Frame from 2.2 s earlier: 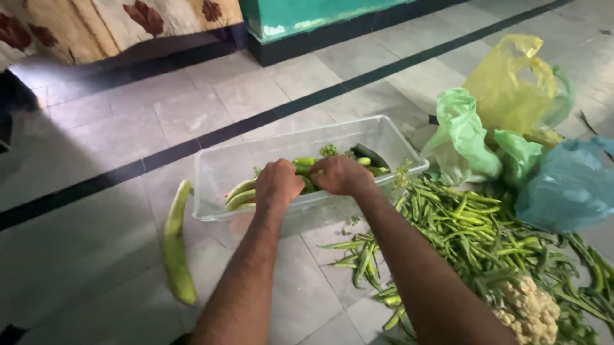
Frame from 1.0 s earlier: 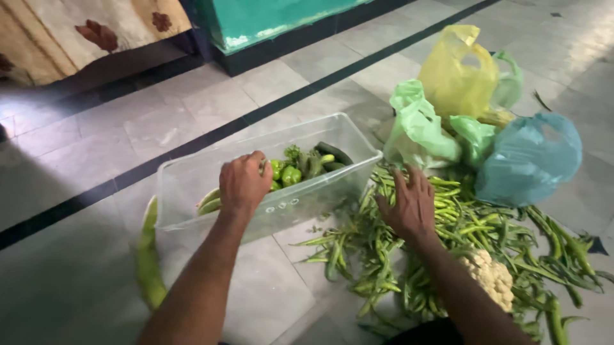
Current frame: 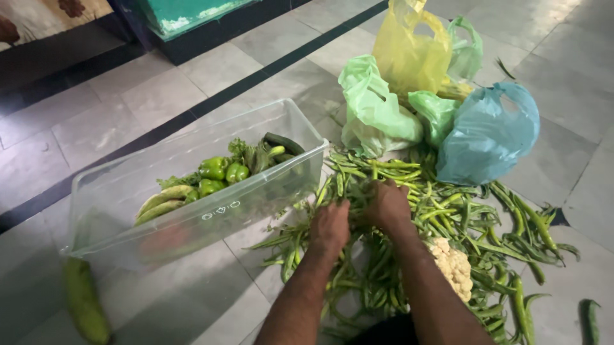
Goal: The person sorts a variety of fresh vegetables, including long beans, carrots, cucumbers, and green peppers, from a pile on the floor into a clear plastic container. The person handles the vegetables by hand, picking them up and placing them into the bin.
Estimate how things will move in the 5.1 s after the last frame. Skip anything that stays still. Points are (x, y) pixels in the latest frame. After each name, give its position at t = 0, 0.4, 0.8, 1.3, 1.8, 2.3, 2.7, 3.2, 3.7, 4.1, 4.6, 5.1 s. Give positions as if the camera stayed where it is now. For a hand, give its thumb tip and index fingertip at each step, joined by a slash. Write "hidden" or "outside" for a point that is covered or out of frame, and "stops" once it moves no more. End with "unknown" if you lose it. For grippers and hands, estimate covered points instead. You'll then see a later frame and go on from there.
bunch of green beans: hidden (332, 204) (323, 204) (322, 198) (323, 201) (322, 207) (328, 201) (325, 202) (322, 209) (320, 198) (323, 200) (318, 202)
left hand: (343, 227)/(345, 208) (342, 209)/(323, 201) (321, 208)/(319, 201) (325, 203)/(319, 193) (321, 179)/(324, 182) (326, 192)/(333, 201) (344, 203)/(335, 211) (342, 200)/(338, 214) (328, 190)/(330, 199) (334, 196)/(326, 204) (332, 206)/(332, 208) (329, 225)/(324, 203)
right hand: (363, 203)/(370, 184) (350, 198)/(353, 183) (357, 180)/(363, 171) (341, 178)/(348, 181) (337, 168)/(320, 181) (358, 194)/(367, 183) (365, 215)/(371, 194) (365, 187)/(366, 177) (357, 194)/(362, 184) (350, 192)/(352, 189) (349, 184)/(351, 186) (358, 194)/(361, 184)

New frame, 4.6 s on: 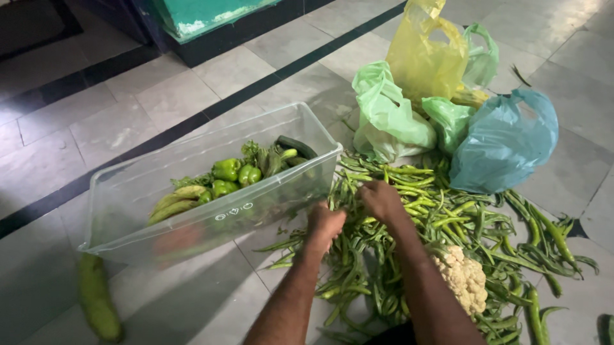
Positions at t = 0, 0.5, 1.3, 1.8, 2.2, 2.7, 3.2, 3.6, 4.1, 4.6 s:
bunch of green beans: (332, 205) (326, 207) (317, 210) (319, 209) (317, 212) (307, 216) (311, 239) (323, 229) (328, 222) (325, 224)
left hand: (341, 212)/(340, 214) (338, 231)/(332, 209) (325, 195)/(329, 200) (316, 182)/(327, 194) (329, 195)/(337, 200) (310, 197)/(316, 198) (322, 219)/(320, 219) (332, 214)/(331, 219) (340, 210)/(340, 212) (325, 205)/(328, 214)
right hand: (358, 191)/(360, 192) (368, 201)/(371, 191) (349, 196)/(357, 189) (327, 205)/(330, 208) (326, 211)/(328, 209) (323, 218)/(331, 215) (351, 277)/(361, 266) (344, 263)/(350, 242) (348, 228)/(355, 214) (358, 221)/(363, 209)

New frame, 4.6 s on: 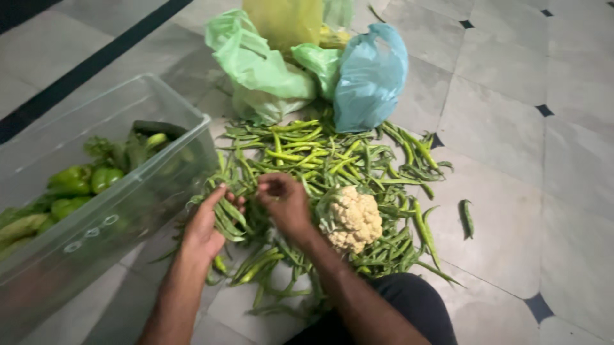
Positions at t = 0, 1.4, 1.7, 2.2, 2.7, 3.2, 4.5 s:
bunch of green beans: (226, 208) (237, 212) (238, 212) (238, 213) (237, 212) (237, 216) (235, 233)
left hand: (221, 187)/(226, 196) (240, 189)/(244, 192) (239, 188)/(246, 189) (241, 188)/(244, 191) (243, 192)/(245, 188) (241, 194)/(243, 195) (242, 208)/(245, 212)
right hand: (260, 194)/(261, 180) (274, 205)/(270, 196) (261, 196)/(266, 189) (274, 218)/(287, 206) (263, 198)/(271, 187) (259, 197)/(257, 190) (271, 190)/(274, 179)

